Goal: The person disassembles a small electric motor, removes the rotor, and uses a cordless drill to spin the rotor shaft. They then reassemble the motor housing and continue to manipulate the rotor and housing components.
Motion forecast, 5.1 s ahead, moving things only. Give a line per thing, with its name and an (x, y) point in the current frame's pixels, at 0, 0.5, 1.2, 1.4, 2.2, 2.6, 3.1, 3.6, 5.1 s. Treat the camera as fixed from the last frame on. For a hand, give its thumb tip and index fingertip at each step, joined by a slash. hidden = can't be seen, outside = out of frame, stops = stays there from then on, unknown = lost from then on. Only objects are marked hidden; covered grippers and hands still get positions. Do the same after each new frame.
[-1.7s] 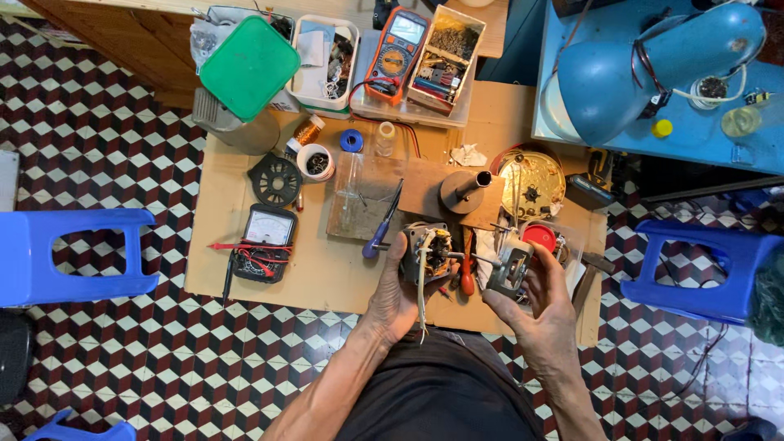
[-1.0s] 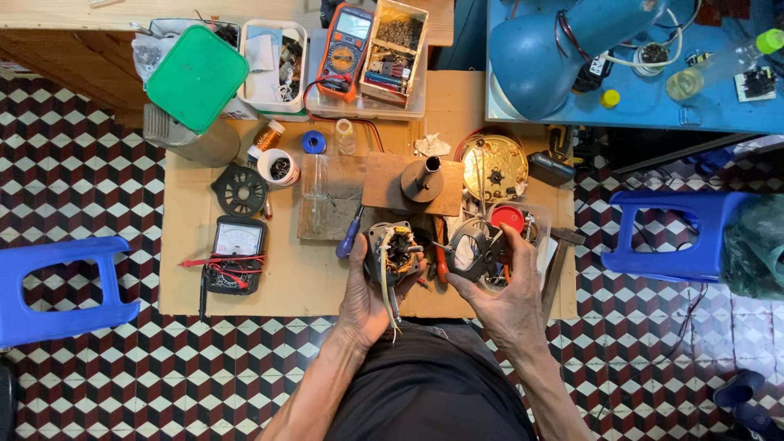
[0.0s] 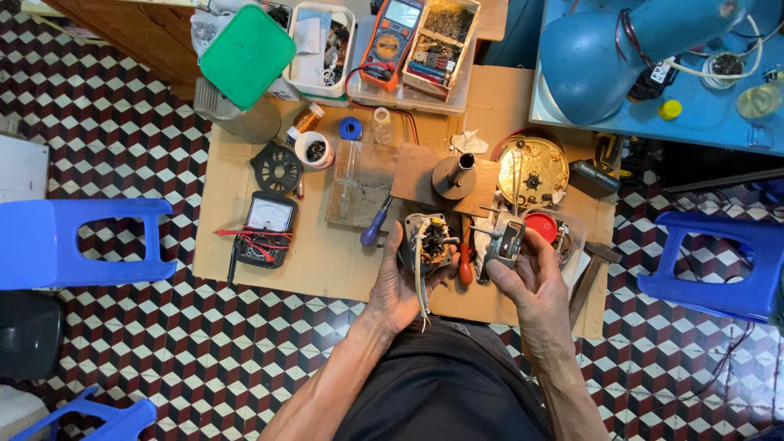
electric motor body with shaft and wires: (425, 243) (412, 221) (411, 199) (407, 186) (438, 188) (448, 192) (444, 200) (444, 222) (452, 244)
gray metal motor end cap: (506, 241) (513, 258) (506, 248) (496, 253) (505, 214) (509, 206) (500, 205) (497, 238) (502, 266)
left hand: (393, 229)/(436, 229) (379, 211)/(414, 208) (383, 190)/(411, 184) (382, 177)/(398, 167) (432, 170)/(440, 167) (450, 182)/(455, 176) (443, 196)/(454, 184) (441, 223)/(459, 211) (450, 248)/(456, 212)
right hand: (492, 270)/(519, 231) (499, 276)/(527, 235) (500, 267)/(516, 229) (471, 281)/(519, 229) (485, 239)/(519, 195) (486, 228)/(526, 183) (481, 227)/(522, 188) (476, 263)/(516, 212) (481, 296)/(522, 237)

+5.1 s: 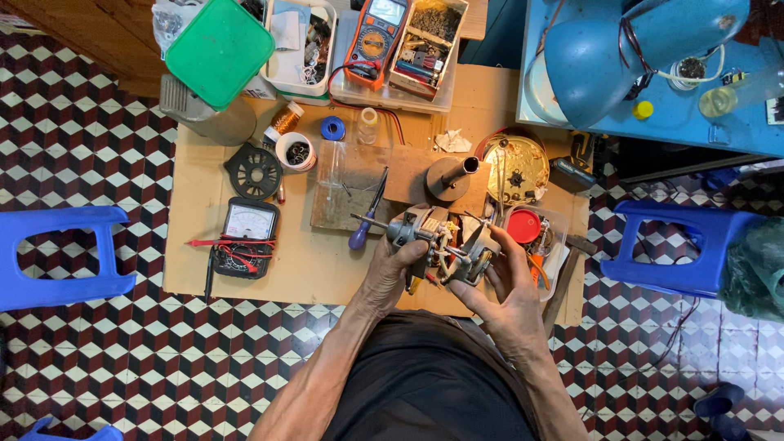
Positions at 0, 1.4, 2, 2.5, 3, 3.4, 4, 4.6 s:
electric motor body with shaft and wires: (423, 239) (408, 243) (419, 240) (454, 244) (454, 240) (446, 239) (427, 232) (293, 242)
gray metal motor end cap: (472, 258) (463, 265) (464, 264) (502, 273) (499, 268) (491, 264) (482, 263) (411, 265)
left hand: (422, 244)/(425, 208) (410, 256)/(410, 211) (426, 259)/(419, 209) (472, 265)/(445, 209) (473, 258)/(446, 213) (465, 254)/(439, 213) (444, 238)/(423, 209) (251, 240)/(292, 221)
right hand: (454, 289)/(489, 229) (444, 296)/(474, 235) (461, 303)/(481, 236) (503, 305)/(506, 240) (502, 298)/(503, 243) (493, 292)/(498, 239) (484, 295)/(493, 240) (414, 297)/(425, 243)

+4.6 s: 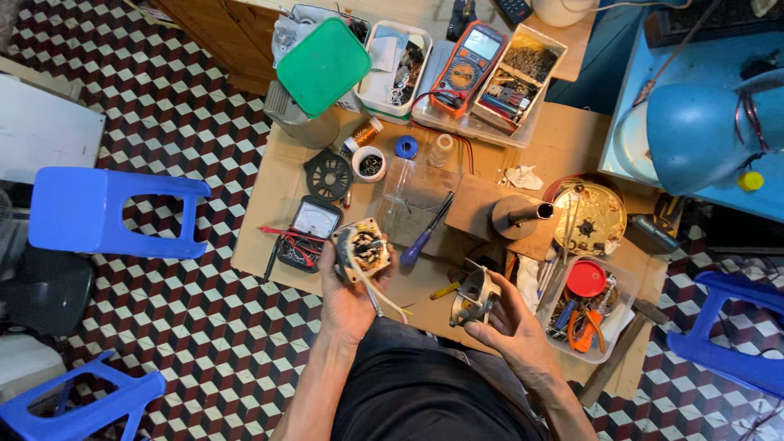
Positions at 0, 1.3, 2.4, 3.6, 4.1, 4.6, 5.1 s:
electric motor body with shaft and wires: (363, 250) (372, 265) (385, 223) (376, 260) (384, 247) (485, 272) (476, 247)
gray metal motor end cap: (474, 298) (466, 241) hidden (435, 226) (476, 250) (573, 309) (554, 329)
left hand: (326, 241)/(364, 230) (339, 244)/(394, 249) (347, 213)/(403, 211) (342, 236)/(393, 244) (354, 224)/(401, 232) (468, 248)/(494, 257) (463, 237)/(478, 234)
right hand: (470, 331)/(489, 277) (484, 330)/(529, 310) (482, 296)/(490, 276) (425, 242)/(461, 205) (460, 263)/(500, 235) (587, 328)/(591, 290) (583, 351)/(570, 308)

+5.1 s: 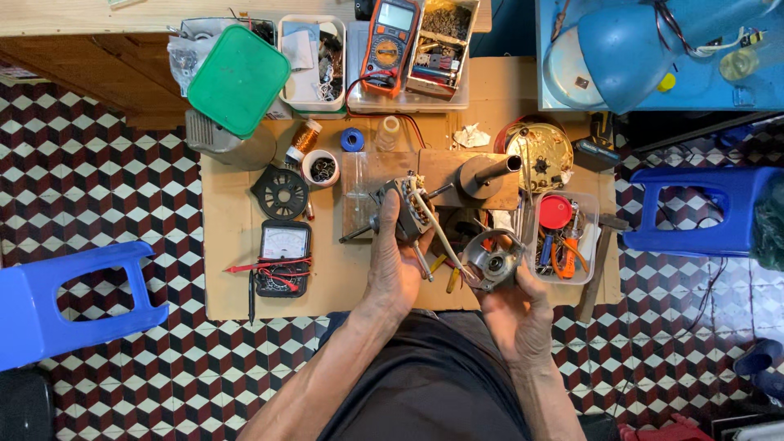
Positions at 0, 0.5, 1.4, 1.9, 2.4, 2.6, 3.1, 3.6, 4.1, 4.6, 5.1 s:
electric motor body with shaft and wires: (405, 209) (418, 212) (422, 197) (425, 190) (419, 180) (426, 186) (429, 185) (454, 203) (484, 229) (472, 235) (485, 233)
gray metal motor end cap: (492, 260) (486, 259) (484, 219) (493, 206) (490, 201) (468, 213) (484, 200) (517, 224) (540, 259) (527, 252) (551, 253)
left hand: (389, 204)/(405, 197) (416, 213)/(419, 201) (427, 191)/(422, 182) (432, 177)/(432, 172) (412, 175)/(428, 168) (418, 176)/(434, 173) (421, 179)/(440, 172) (453, 210)/(465, 191) (500, 266)/(480, 198) (481, 270)/(462, 205) (496, 270)/(475, 205)
right hand: (524, 270)/(505, 237) (524, 272)/(492, 229) (495, 236)/(502, 196) (475, 232)/(516, 178) (480, 233)/(517, 175) (460, 244)/(491, 187) (479, 227)/(510, 174) (507, 250)/(540, 196) (534, 293)/(563, 233) (526, 291)/(553, 227) (557, 282)/(579, 227)

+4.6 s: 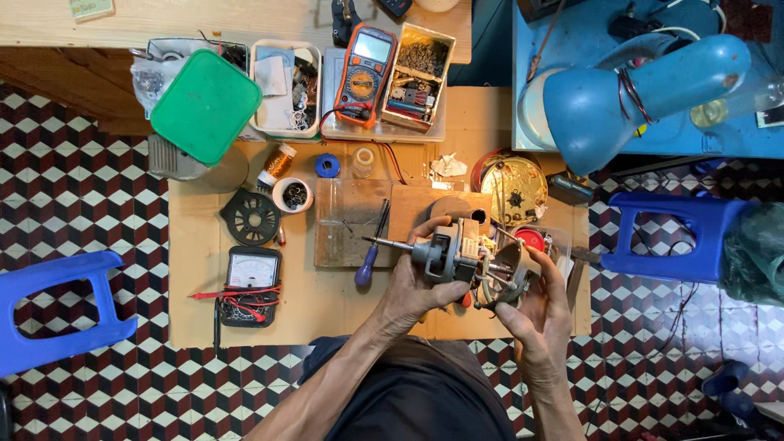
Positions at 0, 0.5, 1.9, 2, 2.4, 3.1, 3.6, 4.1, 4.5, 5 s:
electric motor body with shaft and wires: (454, 254) (467, 253) (452, 252) (446, 252) (429, 257) (431, 264) (415, 273) (410, 271) (418, 266) (417, 263)
gray metal motor end cap: (507, 274) (531, 276) (502, 279) (495, 275) (476, 276) (460, 279) (445, 283) (440, 284) (446, 280) (444, 277)
left hand: (462, 290)/(446, 223) (477, 291)/(458, 223) (460, 277)/(453, 228) (452, 274)/(450, 238) (432, 279)/(429, 234) (436, 280)/(434, 234) (416, 292)/(418, 240) (413, 291)/(412, 239) (423, 299)/(417, 235) (420, 298)/(414, 228)
right hand: (505, 311)/(533, 248) (535, 305)/(558, 249) (501, 299)/(517, 246) (491, 295)/(508, 244) (470, 299)/(486, 245) (454, 303)/(474, 248) (433, 314)/(463, 249) (423, 320)/(456, 250) (436, 310)/(461, 246) (431, 312)/(455, 245)

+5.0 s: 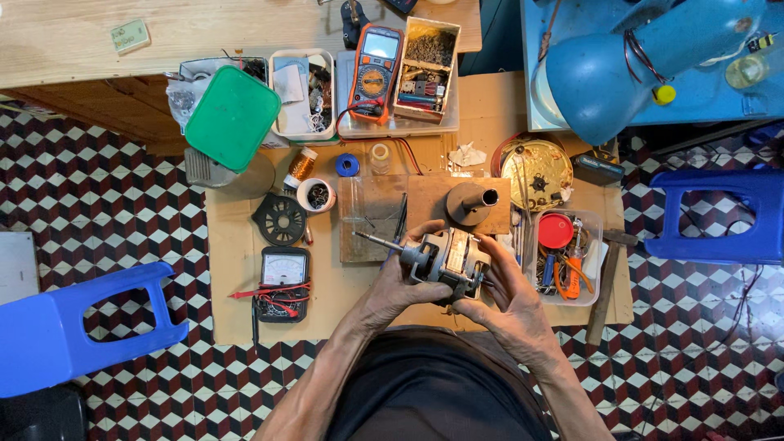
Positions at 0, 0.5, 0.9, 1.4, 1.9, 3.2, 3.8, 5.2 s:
electric motor body with shaft and wires: (443, 260) (441, 260) (444, 260) (440, 258) (451, 261) (445, 267) (427, 265) (424, 264)
gray metal motor end cap: (473, 272) (468, 271) (472, 272) (468, 265) (478, 277) (459, 292) (399, 268) (394, 263)
left hand: (448, 294)/(439, 224) (438, 274)/(436, 228) (444, 275)/(440, 229) (439, 258)/(444, 234) (451, 266)/(411, 223) (468, 314)/(445, 232) (377, 240)/(452, 258) (372, 235)/(451, 262)
right hand: (461, 308)/(483, 239) (456, 298)/(474, 240) (454, 304)/(474, 241) (455, 288)/(471, 237) (477, 293)/(483, 253) (479, 326)/(489, 277) (495, 260)/(480, 251) (503, 258)/(494, 289)

